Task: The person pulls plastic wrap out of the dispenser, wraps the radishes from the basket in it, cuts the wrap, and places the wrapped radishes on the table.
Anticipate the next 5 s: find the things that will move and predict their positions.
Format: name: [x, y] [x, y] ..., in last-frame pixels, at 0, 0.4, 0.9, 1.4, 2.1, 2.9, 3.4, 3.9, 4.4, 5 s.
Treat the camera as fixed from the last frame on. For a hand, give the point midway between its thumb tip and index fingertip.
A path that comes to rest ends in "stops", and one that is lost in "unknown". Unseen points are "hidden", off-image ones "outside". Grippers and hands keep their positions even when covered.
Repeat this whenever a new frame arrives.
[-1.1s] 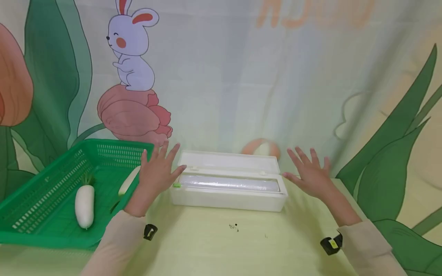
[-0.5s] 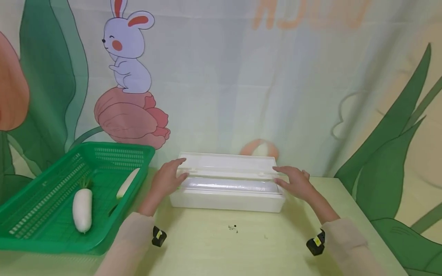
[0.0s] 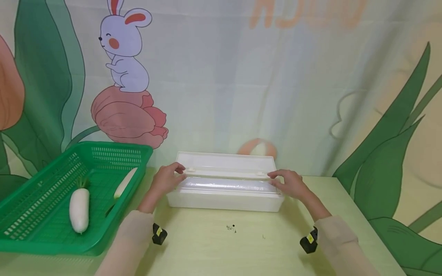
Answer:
clear plastic wrap sheet: [227, 184] [227, 183] [226, 183] [227, 183] [227, 183] [227, 183] [229, 181] [228, 179] [229, 176] [229, 173]
left hand: [188, 170] [189, 171] [188, 172] [187, 171] [188, 172] [188, 172] [188, 170] [186, 166] [184, 162] [183, 156]
right hand: [266, 175] [267, 176] [266, 175] [267, 175] [267, 177] [267, 178] [269, 176] [270, 173] [273, 168] [275, 162]

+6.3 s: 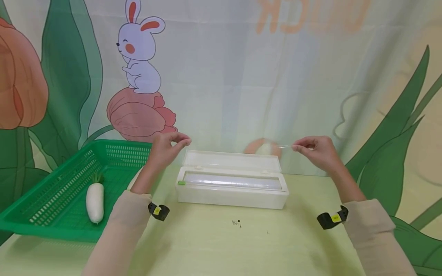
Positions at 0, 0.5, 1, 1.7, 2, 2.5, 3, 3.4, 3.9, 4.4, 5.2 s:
clear plastic wrap sheet: [238, 162] [239, 160] [239, 157] [241, 155] [241, 154] [241, 160] [243, 164] [244, 174] [243, 196] [242, 218] [239, 235]
left hand: [193, 140] [195, 137] [192, 133] [193, 129] [192, 128] [187, 140] [185, 148] [182, 163] [178, 204] [178, 248] outside
right hand: [288, 146] [291, 141] [295, 137] [303, 134] [305, 133] [311, 144] [319, 153] [322, 171] [328, 204] [325, 242] outside

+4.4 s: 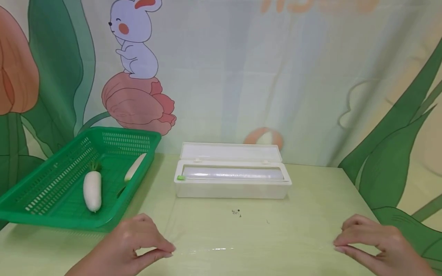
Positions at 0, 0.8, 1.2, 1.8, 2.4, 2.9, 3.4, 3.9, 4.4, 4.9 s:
clear plastic wrap sheet: [242, 215] [238, 229] [236, 231] [236, 232] [235, 233] stops
left hand: [175, 245] [180, 273] [179, 270] [178, 269] [182, 271] [176, 270] stops
right hand: [328, 242] outside outside outside outside [291, 274] outside [290, 274] [293, 271] [286, 266]

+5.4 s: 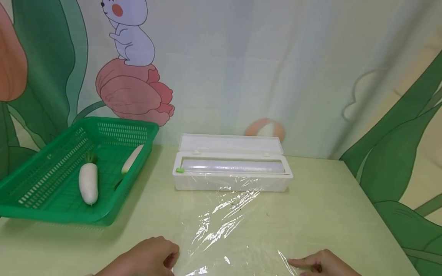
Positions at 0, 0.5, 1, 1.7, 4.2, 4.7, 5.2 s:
white radish with green top: [88, 182] [88, 182] [88, 182] [88, 182] hidden hidden [96, 168]
left hand: [173, 262] [173, 260] [171, 254] [147, 196] unknown

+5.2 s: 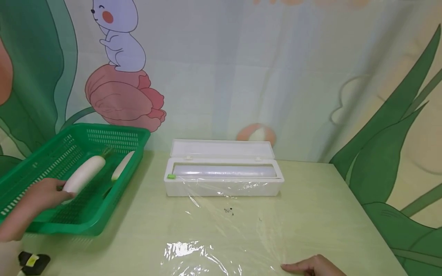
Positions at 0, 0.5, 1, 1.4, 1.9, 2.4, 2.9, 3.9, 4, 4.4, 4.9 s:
white radish with green top: [84, 175] [100, 158] [162, 163] [195, 178] [220, 213] [222, 229] stops
left hand: [82, 185] [94, 168] [146, 170] [177, 181] [202, 208] [206, 219] [206, 222] [204, 223] [204, 223] [199, 224] [183, 236]

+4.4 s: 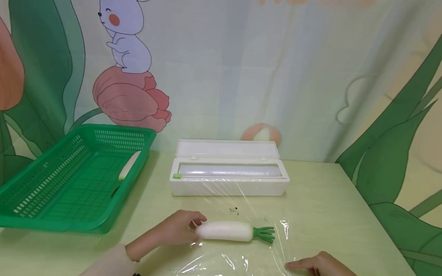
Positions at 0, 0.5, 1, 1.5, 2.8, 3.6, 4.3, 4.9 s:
clear plastic wrap sheet: [231, 230] [232, 230] [233, 229] [234, 229] [234, 220] [234, 214] [232, 212] [231, 211]
left hand: [205, 223] [189, 235] [178, 261] [178, 263] [183, 250] [185, 218] [188, 202] [187, 203]
right hand: [285, 264] [287, 268] [291, 273] [293, 273] [293, 255] [289, 221] [279, 204] [276, 205]

